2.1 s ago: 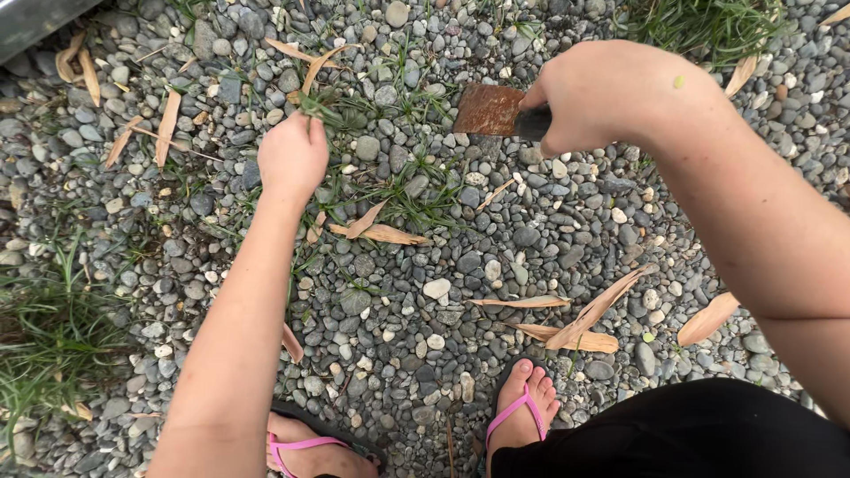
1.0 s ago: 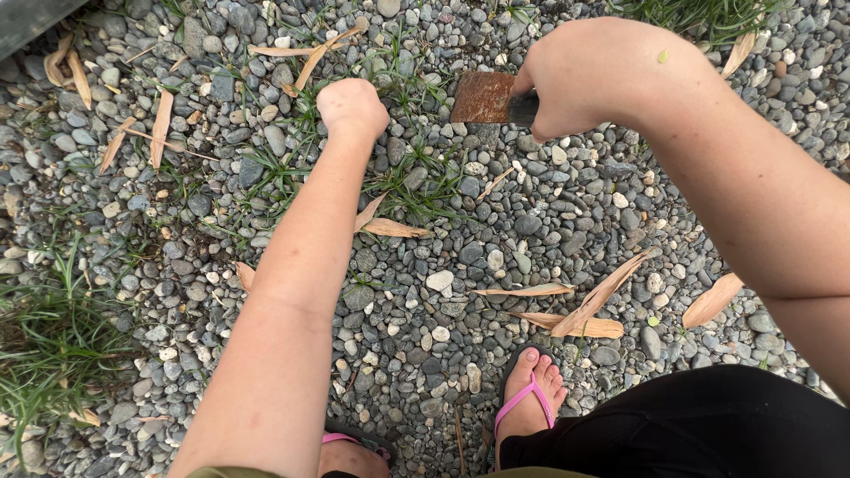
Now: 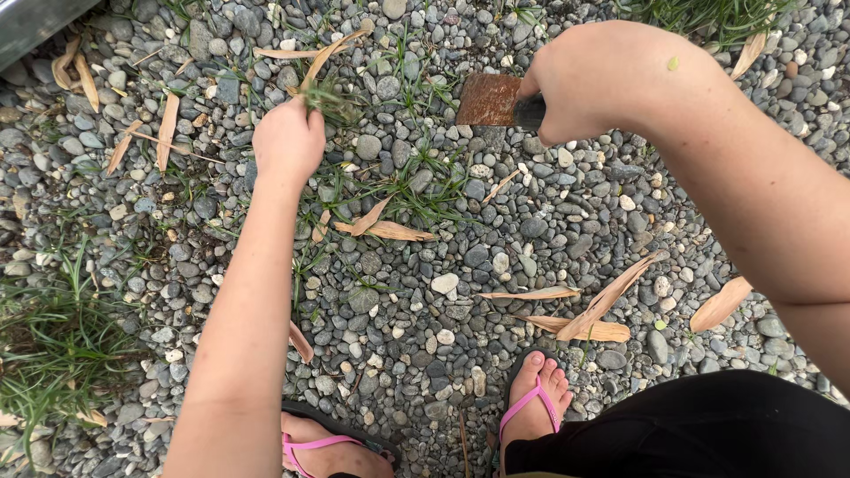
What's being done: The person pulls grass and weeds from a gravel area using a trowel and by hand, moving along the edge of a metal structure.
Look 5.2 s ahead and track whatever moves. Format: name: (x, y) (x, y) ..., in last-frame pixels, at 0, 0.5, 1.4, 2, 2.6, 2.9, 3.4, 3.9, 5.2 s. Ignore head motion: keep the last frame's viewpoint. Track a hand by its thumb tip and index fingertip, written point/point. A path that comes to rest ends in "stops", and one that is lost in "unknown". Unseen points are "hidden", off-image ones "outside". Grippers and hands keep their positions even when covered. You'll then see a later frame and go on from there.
bunch of green grass and weeds: (327, 101) (248, 81) (331, 99) (329, 107) (236, 87) (309, 90) (314, 83) (201, 30) (308, 165)
left hand: (314, 108)/(308, 111) (256, 90)/(250, 96) (319, 120)/(309, 121) (302, 123)/(291, 126) (227, 98)/(217, 110) (311, 103)/(286, 116) (317, 106)/(302, 109) (198, 42)/(180, 58) (294, 178)/(279, 178)
right hand: (558, 134)/(536, 108) (556, 137)/(536, 109) (555, 132)/(537, 112) (561, 132)/(543, 117) (566, 128)/(551, 121) (562, 133)/(545, 121) (556, 134)/(543, 125) (564, 136)/(547, 116) (552, 138)/(540, 123)

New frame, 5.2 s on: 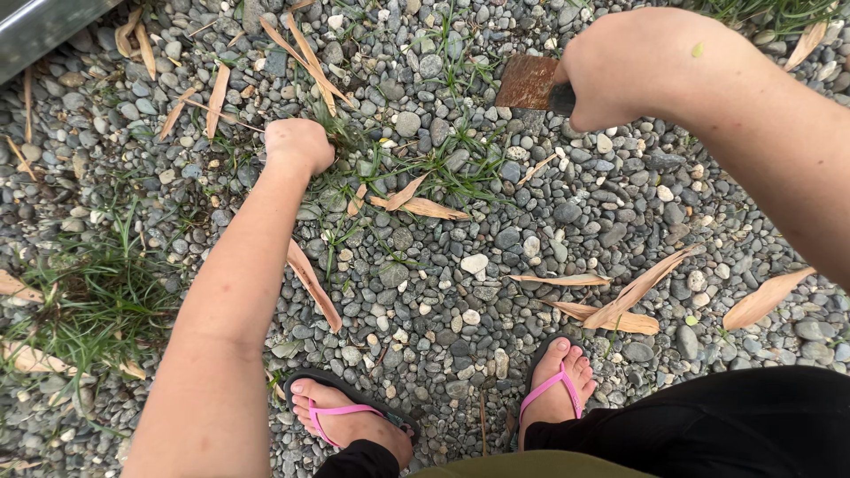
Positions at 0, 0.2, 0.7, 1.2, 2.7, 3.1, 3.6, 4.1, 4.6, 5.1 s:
rusty trowel with black handle: (537, 85) (537, 84) (539, 83) (536, 83) (419, 153) (421, 124) (425, 151) (392, 154) (413, 158) (413, 142)
bunch of green grass and weeds: (341, 138) (342, 135) (300, 133) (214, 143) hidden (237, 199) stops
left hand: (327, 151)/(313, 150) (324, 155)/(316, 152) (285, 147)/(280, 140) (211, 159)/(175, 190) (310, 187)/(305, 179) (369, 167)/(367, 162) (374, 188)/(365, 190) (386, 191)/(384, 193) (393, 190)/(387, 196) (320, 171)/(323, 178)
right hand: (593, 115)/(581, 101) (593, 116)/(580, 101) (595, 119)/(608, 102) (590, 118)/(593, 99) (492, 169)/(455, 139) (476, 136)/(464, 111) (481, 145)/(464, 128) (449, 155)/(428, 124) (468, 166)/(443, 136) (470, 157)/(450, 114)

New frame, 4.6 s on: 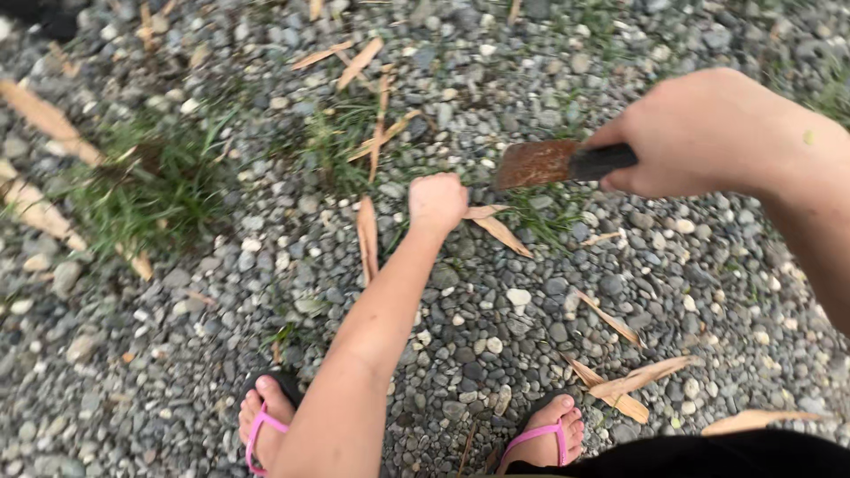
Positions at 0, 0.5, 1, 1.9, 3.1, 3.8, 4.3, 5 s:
rusty trowel with black handle: (560, 162) (548, 152) (503, 164) (517, 197) (519, 191) (515, 189) (524, 187) (540, 204)
left hand: (460, 193)/(450, 197) (418, 150)/(411, 157) (336, 162)/(330, 163) (411, 230)/(397, 210) (405, 225)/(405, 220) (363, 168)/(354, 174) (371, 170)/(368, 169) (467, 261)/(463, 251)
right hand: (615, 183)/(591, 154) (602, 179)/(590, 142) (561, 188)/(546, 148) (584, 218)/(560, 182) (577, 213)/(561, 179) (577, 208)/(555, 177) (591, 207)/(564, 171) (598, 220)/(575, 199)

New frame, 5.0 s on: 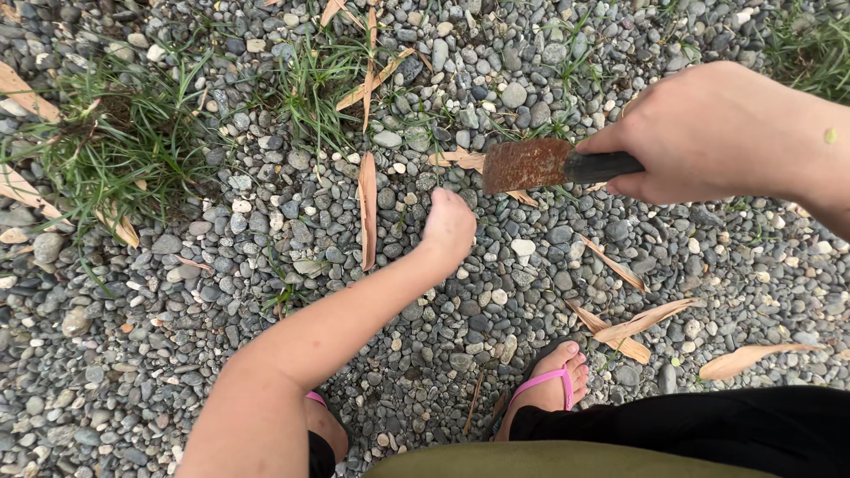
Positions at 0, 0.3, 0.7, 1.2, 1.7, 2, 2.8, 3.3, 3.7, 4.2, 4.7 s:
rusty trowel with black handle: (555, 165) (557, 165) (556, 165) (558, 162) (551, 160) (550, 160) (545, 162) (541, 159) (531, 154) (538, 117) (567, 57)
left hand: (460, 224)/(455, 212) (454, 219)/(446, 207) (457, 220)/(450, 206) (444, 221)/(437, 218) (389, 137)/(384, 138) (385, 202)/(375, 203) (387, 218)/(383, 217) (348, 127)/(347, 135) (300, 80)/(278, 63) (282, 89)/(260, 82) (387, 107)/(358, 112)
right hand: (622, 184)/(594, 159) (621, 184)/(596, 158) (619, 182)/(597, 159) (621, 181)/(598, 152) (616, 178)/(599, 153) (616, 181)/(590, 150) (613, 177)/(588, 154) (605, 174)/(579, 150) (599, 171)/(571, 139) (601, 137)/(578, 106) (620, 90)/(613, 41)

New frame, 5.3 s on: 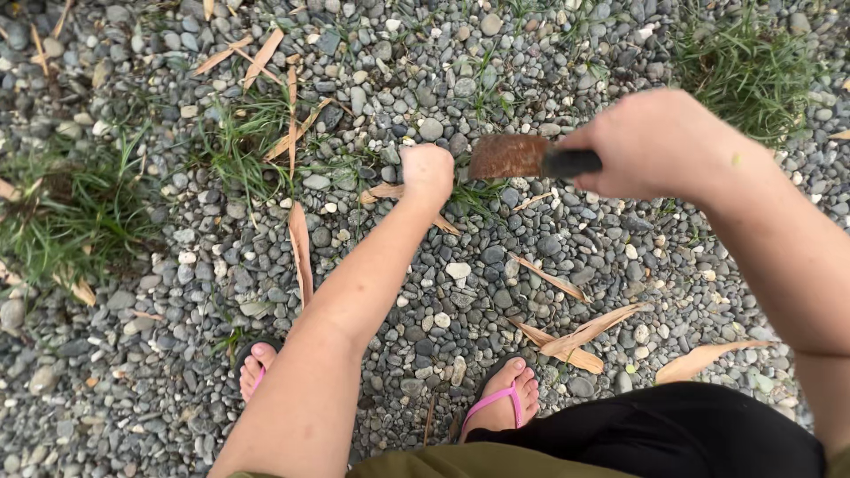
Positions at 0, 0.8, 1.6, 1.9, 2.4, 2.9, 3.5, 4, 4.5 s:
rusty trowel with black handle: (531, 158) (540, 166) (494, 155) (503, 153) (481, 140) (458, 123) (442, 112) (428, 111) (404, 111)
small tuft of grass with roots: (462, 191) (452, 176) (317, 108) (383, 75) (387, 61) (375, 101) (364, 88) (358, 86) (351, 85)
left hand: (444, 172)/(434, 168) (435, 175)/(430, 169) (300, 126)/(281, 129) (382, 97)/(366, 101) (377, 84)/(366, 82) (357, 110)/(352, 110) (346, 95)/(339, 93) (343, 79)/(334, 82) (341, 71)/(332, 77)
right hand: (580, 178)/(562, 155) (608, 204)/(572, 166) (564, 188)/(530, 152) (568, 185)/(538, 151) (529, 193)/(522, 149) (495, 187)/(493, 140) (478, 183)/(475, 139) (472, 175)/(463, 135) (455, 174)/(444, 134)

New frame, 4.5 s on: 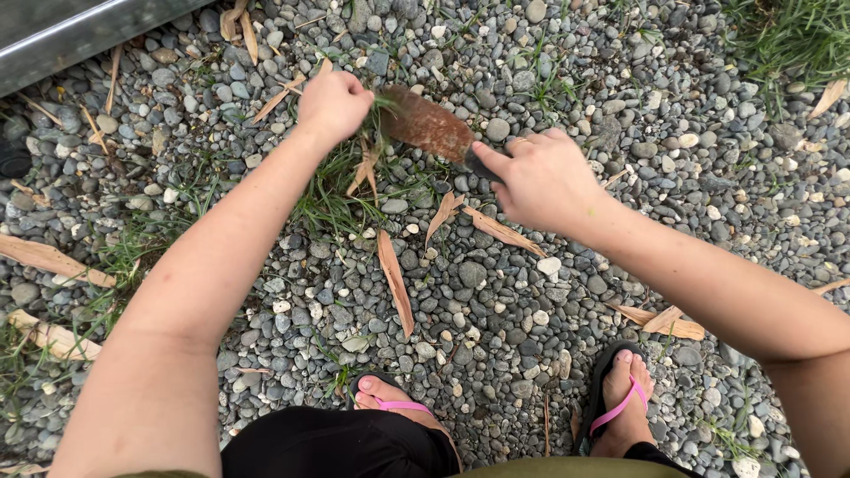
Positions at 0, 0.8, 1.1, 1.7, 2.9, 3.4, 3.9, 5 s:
rusty trowel with black handle: (438, 130) (491, 114) (489, 148) (586, 157) (612, 208) (600, 202) (590, 211) (629, 171)
small tuft of grass with roots: (380, 112) (319, 171) hidden hidden hidden hidden hidden hidden
left hand: (368, 99)/(359, 106) (295, 183)/(270, 167) (346, 160)/(339, 153) (387, 176)/(390, 170) (490, 203)/(490, 200) (483, 203)/(478, 200) (484, 201)/(481, 202) (325, 152)/(296, 148)
right hand: (502, 184)/(483, 145) (569, 150)/(536, 111) (567, 174)/(530, 136) (663, 189)/(630, 149) (688, 226)/(652, 195) (683, 225)/(643, 191) (662, 248)/(627, 212) (693, 211)/(675, 168)

